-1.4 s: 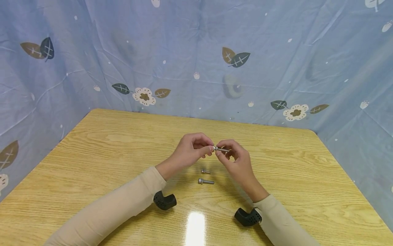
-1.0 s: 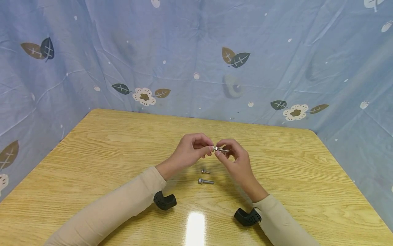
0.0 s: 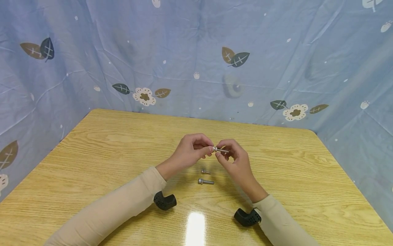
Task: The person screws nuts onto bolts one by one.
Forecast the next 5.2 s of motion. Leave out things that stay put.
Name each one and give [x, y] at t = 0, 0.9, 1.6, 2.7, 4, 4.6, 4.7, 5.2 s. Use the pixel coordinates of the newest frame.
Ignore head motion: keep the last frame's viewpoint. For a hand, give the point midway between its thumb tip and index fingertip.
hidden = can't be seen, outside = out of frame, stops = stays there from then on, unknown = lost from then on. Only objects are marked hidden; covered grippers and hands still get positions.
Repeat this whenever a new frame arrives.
long silver bolt: [221, 150] [221, 150] [221, 150] [221, 150] [220, 148] [216, 143] [215, 143] [212, 145]
silver hex nut: [216, 149] [216, 149] [216, 149] [216, 149] [214, 147] [210, 142] [210, 142] [207, 143]

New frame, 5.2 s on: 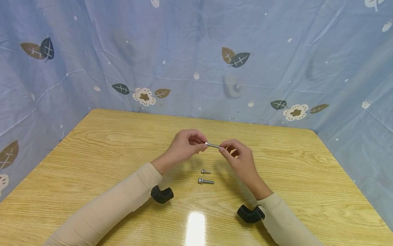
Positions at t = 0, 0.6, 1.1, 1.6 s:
long silver bolt: [212, 146] [207, 157] [206, 161] [205, 162]
silver hex nut: [207, 143] [202, 156] [203, 161] [202, 161]
left hand: [209, 146] [202, 158] [201, 162] [200, 163]
right hand: [221, 149] [213, 159] [213, 164] [212, 164]

